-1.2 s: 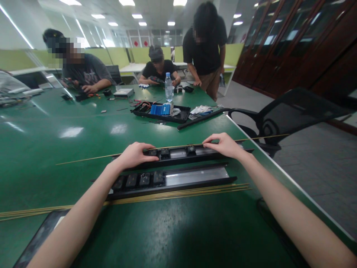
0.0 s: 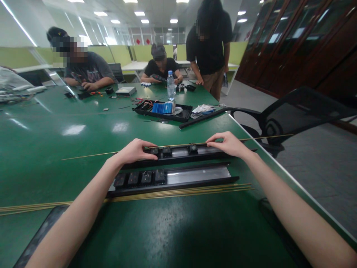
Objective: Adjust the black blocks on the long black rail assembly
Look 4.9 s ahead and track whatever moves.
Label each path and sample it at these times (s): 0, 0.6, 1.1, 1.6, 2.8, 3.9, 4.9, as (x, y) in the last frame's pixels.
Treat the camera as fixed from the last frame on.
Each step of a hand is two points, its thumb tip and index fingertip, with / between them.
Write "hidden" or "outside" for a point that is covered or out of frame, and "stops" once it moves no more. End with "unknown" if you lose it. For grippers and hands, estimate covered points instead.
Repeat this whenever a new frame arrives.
row of four black blocks: (140, 178) (140, 178) (140, 178) (145, 178) (163, 177) stops
left hand: (158, 158)/(159, 149) (158, 158)/(157, 150) (159, 157)/(156, 150) (164, 152)/(154, 151) (161, 149)/(156, 150) (160, 157)/(156, 148) (160, 157)/(155, 150)

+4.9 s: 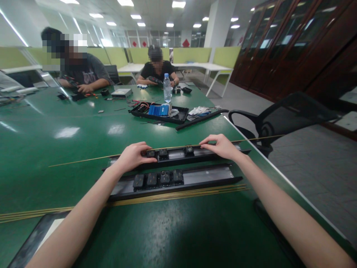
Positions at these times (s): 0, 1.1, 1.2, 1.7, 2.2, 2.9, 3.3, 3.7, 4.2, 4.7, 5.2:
right hand: (202, 146)/(200, 146) (206, 145)/(204, 146) (206, 145)/(204, 146) (209, 145)/(207, 146) (211, 145)/(209, 145) (216, 144)/(215, 145) (217, 144)/(216, 145) (219, 144)/(217, 145) (222, 144)/(221, 145) (224, 144)/(223, 144) (228, 144)/(227, 143)

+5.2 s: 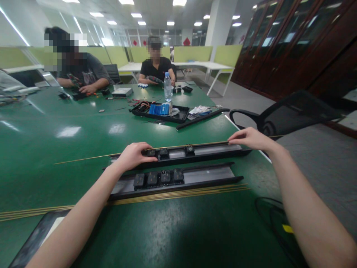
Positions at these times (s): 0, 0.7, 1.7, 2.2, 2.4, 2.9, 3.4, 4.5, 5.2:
right hand: (229, 143)/(228, 142) (234, 135)/(233, 136) (195, 145)/(193, 147) (196, 145)/(191, 146) (196, 145)/(191, 146) (196, 145)/(192, 146) (197, 145)/(195, 145) (199, 145)/(197, 145) (200, 145)/(198, 145)

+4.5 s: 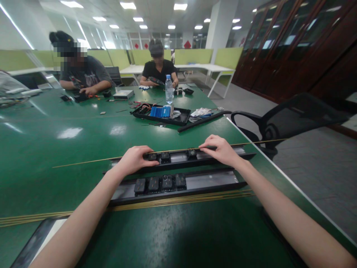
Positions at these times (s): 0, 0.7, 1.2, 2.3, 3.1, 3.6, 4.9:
right hand: (201, 149)/(199, 149) (202, 149)/(200, 149) (203, 148)/(201, 149) (206, 149)/(205, 149) (209, 148)/(208, 148) (213, 148)/(212, 149) (219, 148)/(218, 148)

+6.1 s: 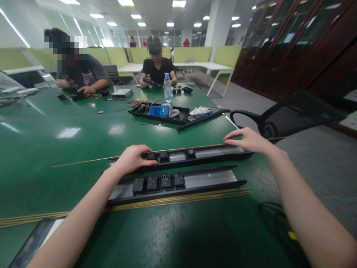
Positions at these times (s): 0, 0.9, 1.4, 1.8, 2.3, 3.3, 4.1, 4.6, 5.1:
right hand: (226, 142)/(224, 142) (204, 146)/(196, 143) (202, 147)/(195, 146) (199, 148)/(193, 149) (199, 148)/(192, 149) (200, 148)/(194, 148) (202, 147)/(196, 148) (204, 147)/(200, 148) (209, 147)/(206, 147)

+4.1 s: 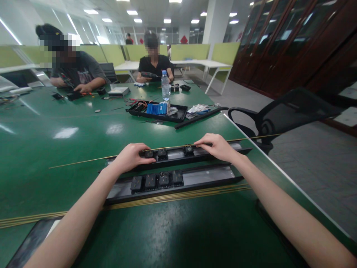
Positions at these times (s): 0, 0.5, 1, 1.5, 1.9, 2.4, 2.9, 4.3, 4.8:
right hand: (200, 145)/(194, 145) (202, 144)/(198, 145) (207, 144)/(204, 145) (210, 144)/(207, 145) (212, 144)/(210, 145) (215, 143)/(213, 144) (221, 143)/(219, 144) (218, 142)/(217, 143) (215, 136)/(210, 133)

